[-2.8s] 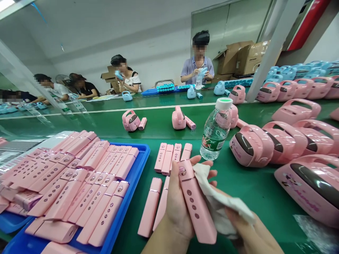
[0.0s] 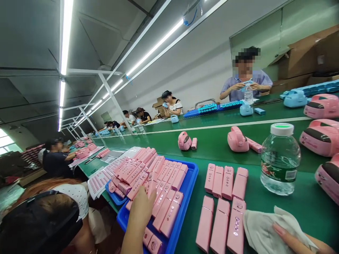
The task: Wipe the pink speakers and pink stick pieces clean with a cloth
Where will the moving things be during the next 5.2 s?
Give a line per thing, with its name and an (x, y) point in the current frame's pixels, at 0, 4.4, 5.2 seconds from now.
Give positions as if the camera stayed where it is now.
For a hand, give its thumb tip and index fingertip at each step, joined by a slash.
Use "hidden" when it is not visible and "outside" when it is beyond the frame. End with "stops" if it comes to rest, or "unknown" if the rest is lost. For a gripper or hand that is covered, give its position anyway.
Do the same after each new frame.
white cleaning cloth: hidden (284, 234) (274, 233)
pink stick piece: hidden (165, 159) (263, 224)
left hand: (156, 190)/(153, 191) (170, 160)/(166, 160) (237, 201)/(275, 221)

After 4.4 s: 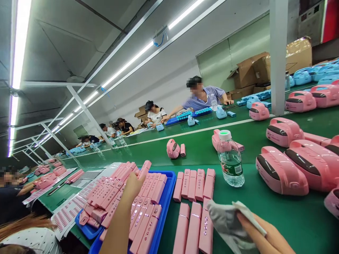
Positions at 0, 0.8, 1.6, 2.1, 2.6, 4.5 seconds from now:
white cleaning cloth: (233, 224) (224, 226) (221, 230) (228, 229) (237, 211) (236, 235)
pink stick piece: (142, 174) (219, 220) (212, 219) (217, 236) hidden (207, 226)
left hand: (147, 174)/(143, 176) (198, 205)/(226, 215) (199, 204)/(222, 219) (209, 208)/(231, 214) unknown
right hand: (235, 213)/(225, 208) outside/(210, 232) (230, 253)/(210, 229) (231, 250)/(211, 216) (235, 220)/(221, 197) (232, 211)/(231, 220)

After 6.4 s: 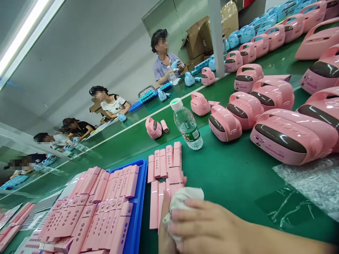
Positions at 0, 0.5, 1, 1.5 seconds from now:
white cleaning cloth: (183, 208) (205, 172) (213, 164) (224, 154)
pink stick piece: hidden (191, 204) (182, 191) hidden
right hand: outside/(176, 246) (206, 161)/(194, 151) unknown

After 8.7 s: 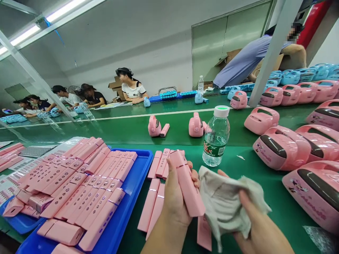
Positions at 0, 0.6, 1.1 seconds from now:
white cleaning cloth: (229, 203) (232, 207) (249, 209)
pink stick piece: (186, 183) (194, 189) (200, 194)
right hand: (235, 190)/(219, 174) (224, 211)/(220, 178) (247, 202)/(227, 206)

